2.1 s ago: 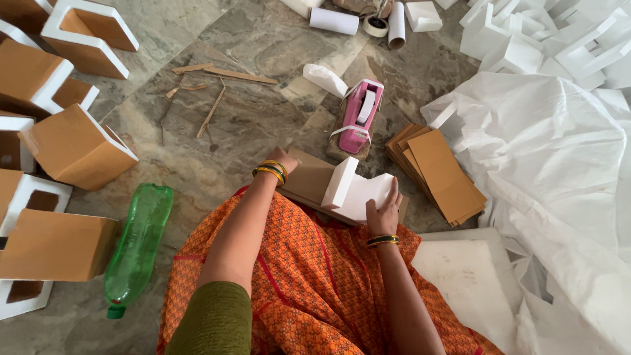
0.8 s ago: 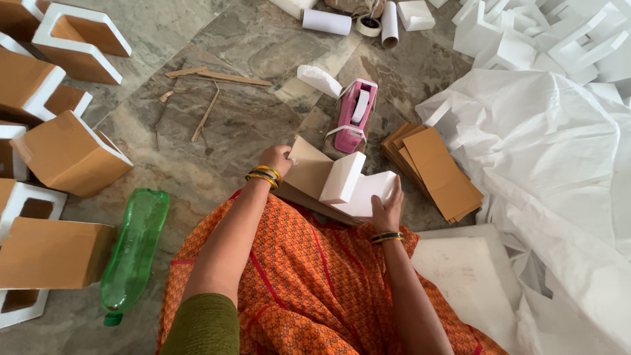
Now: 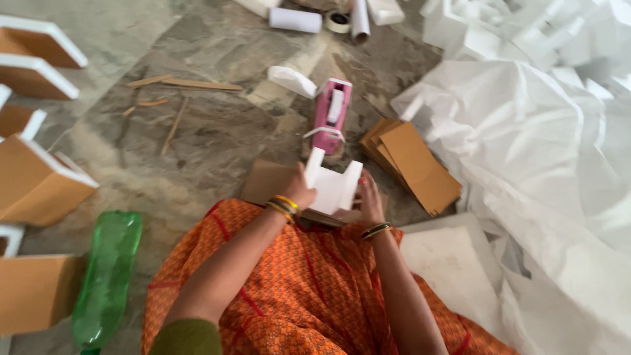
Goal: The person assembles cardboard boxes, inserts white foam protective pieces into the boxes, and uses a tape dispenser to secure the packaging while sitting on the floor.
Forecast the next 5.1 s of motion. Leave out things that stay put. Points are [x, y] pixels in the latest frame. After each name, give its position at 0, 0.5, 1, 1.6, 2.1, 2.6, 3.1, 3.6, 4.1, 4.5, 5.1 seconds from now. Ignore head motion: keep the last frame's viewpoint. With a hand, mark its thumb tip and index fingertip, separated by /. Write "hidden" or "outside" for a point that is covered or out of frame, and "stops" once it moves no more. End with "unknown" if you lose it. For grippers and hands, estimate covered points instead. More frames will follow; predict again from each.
white U-shaped foam piece: [330, 185] [321, 174] [337, 198] [341, 202] [340, 201] [320, 205] [318, 204] [322, 209] [342, 199] stops
long brown cardboard strip: [337, 210] [353, 198] [335, 223] [345, 237] [345, 240] [333, 235] [321, 231] [346, 251] [354, 242] [354, 237] [343, 242]
orange-brown creased cardboard sheet: [420, 167] [420, 167] [420, 167] [420, 167] [415, 164] [347, 214] [352, 209] [349, 202] [341, 200] [339, 200] [336, 201]
left hand: [315, 189]/[299, 164] [302, 175]/[291, 156] [321, 180]/[328, 170] [338, 185]/[333, 172] [337, 185]/[331, 172] [327, 185]/[324, 176] [336, 193]/[338, 176] [340, 186]/[332, 170] [335, 190]/[329, 173] [331, 190]/[327, 175] [331, 189]/[323, 158]
right hand: [359, 181]/[367, 169] [380, 192]/[382, 183] [366, 220]/[364, 209] [403, 198]/[412, 186] [402, 199]/[435, 166] [346, 227]/[356, 197] [360, 209]/[349, 189] [359, 233]/[338, 213] [339, 228]/[360, 221] [350, 205]/[348, 204] [345, 191]/[344, 186]

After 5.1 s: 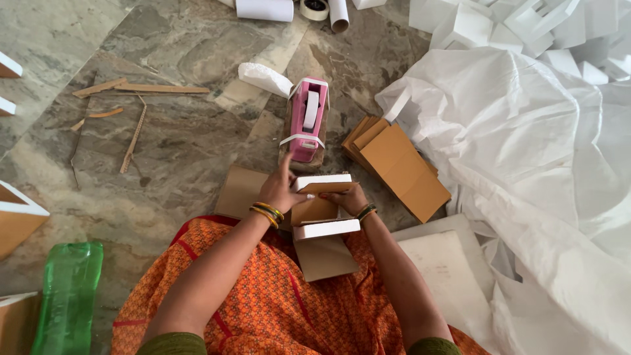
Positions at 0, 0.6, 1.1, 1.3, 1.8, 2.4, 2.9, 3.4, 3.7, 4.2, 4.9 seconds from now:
left hand: [310, 199]/[300, 166] [309, 208]/[290, 181] [313, 197]/[300, 152] [322, 183]/[297, 140] [308, 194]/[311, 157] [306, 200]/[295, 179] [306, 198]/[303, 176] [306, 200]/[303, 177] [321, 190]/[314, 162] [310, 172]/[313, 169] [317, 179]/[309, 172]
right hand: [326, 197]/[326, 190] [322, 203]/[321, 191] [325, 196]/[324, 186] [327, 196]/[324, 186] [327, 197]/[328, 188] [325, 200]/[325, 189] [339, 197]/[343, 195] [343, 190]/[351, 189] [345, 189]/[351, 188] [346, 186]/[352, 191] [334, 192]/[336, 163]

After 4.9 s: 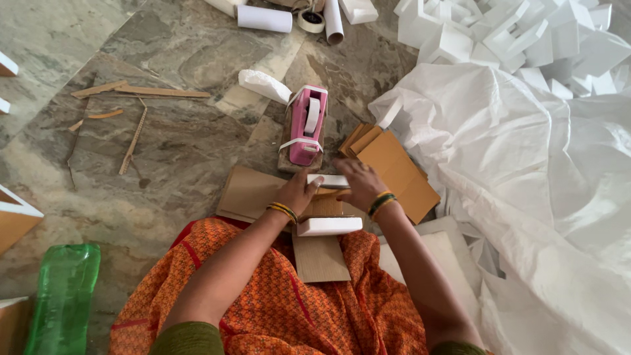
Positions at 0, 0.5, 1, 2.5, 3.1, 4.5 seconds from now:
left hand: [321, 181]/[312, 174] [315, 202]/[310, 183] [319, 201]/[307, 179] [320, 192]/[317, 174] [323, 191]/[316, 175] [325, 187]/[324, 177]
right hand: [337, 193]/[340, 166] [333, 195]/[332, 178] [345, 193]/[336, 170] [335, 312]/[320, 304] [325, 299]/[314, 292] [337, 203]/[339, 202]

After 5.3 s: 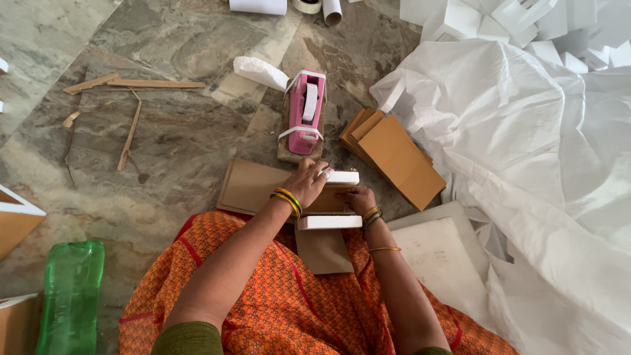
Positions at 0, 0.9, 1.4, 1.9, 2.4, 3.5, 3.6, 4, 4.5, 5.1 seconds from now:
white U-shaped foam piece: [330, 201] [332, 201] [331, 203] [330, 198] [316, 190] [307, 184] [306, 186] [311, 191] [305, 186] [301, 183]
long brown cardboard strip: [323, 247] [324, 247] [321, 251] [323, 246] [311, 238] [307, 233] [307, 234] [309, 240] [306, 235] [304, 233]
orange-brown creased cardboard sheet: [325, 202] [325, 203] [323, 204] [323, 200] [311, 190] [304, 184] [303, 188] [305, 195] [302, 185] [299, 183]
left hand: [327, 172]/[324, 163] [321, 191]/[322, 173] [320, 190]/[324, 172] [325, 184]/[324, 155] [312, 168]/[306, 159] [300, 164]/[299, 154] [302, 173]/[298, 156] [307, 177]/[304, 162] [301, 173]/[299, 158] [296, 166]/[297, 156]
right hand: [340, 195]/[341, 194] [339, 192]/[345, 179] [340, 193]/[338, 183] [337, 185]/[335, 166] [325, 180]/[328, 165] [312, 172]/[317, 150] [315, 177]/[323, 156] [307, 182]/[310, 173] [329, 180]/[322, 172] [321, 129]/[319, 131]

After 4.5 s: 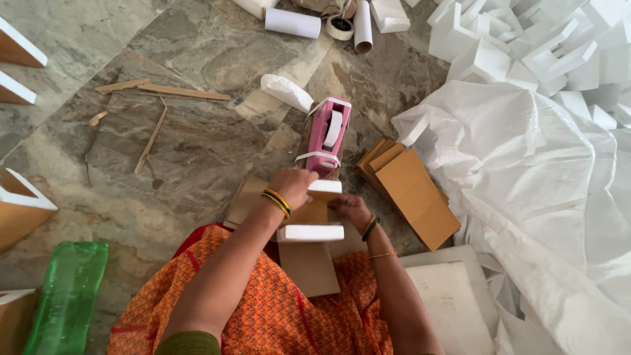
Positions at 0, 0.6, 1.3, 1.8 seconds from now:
right hand: [337, 206]/[331, 197] [337, 156]/[335, 158] [327, 200]/[331, 202] [327, 207]/[332, 193]

